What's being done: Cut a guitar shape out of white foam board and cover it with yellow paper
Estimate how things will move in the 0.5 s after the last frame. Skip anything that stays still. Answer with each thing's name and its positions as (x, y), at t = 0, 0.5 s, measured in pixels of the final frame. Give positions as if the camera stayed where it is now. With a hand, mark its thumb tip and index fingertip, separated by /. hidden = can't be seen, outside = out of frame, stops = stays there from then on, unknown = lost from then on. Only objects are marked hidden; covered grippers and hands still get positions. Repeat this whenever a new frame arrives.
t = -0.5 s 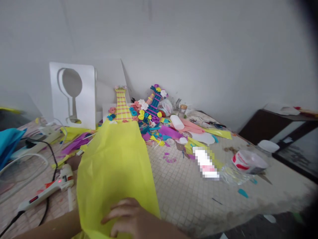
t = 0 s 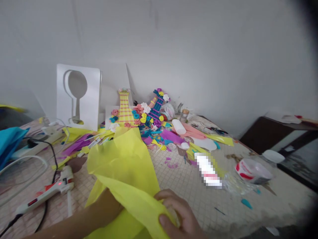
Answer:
large yellow paper sheet: (128, 183) (139, 192)
right hand: (163, 218)/(161, 212) (199, 212)/(190, 216)

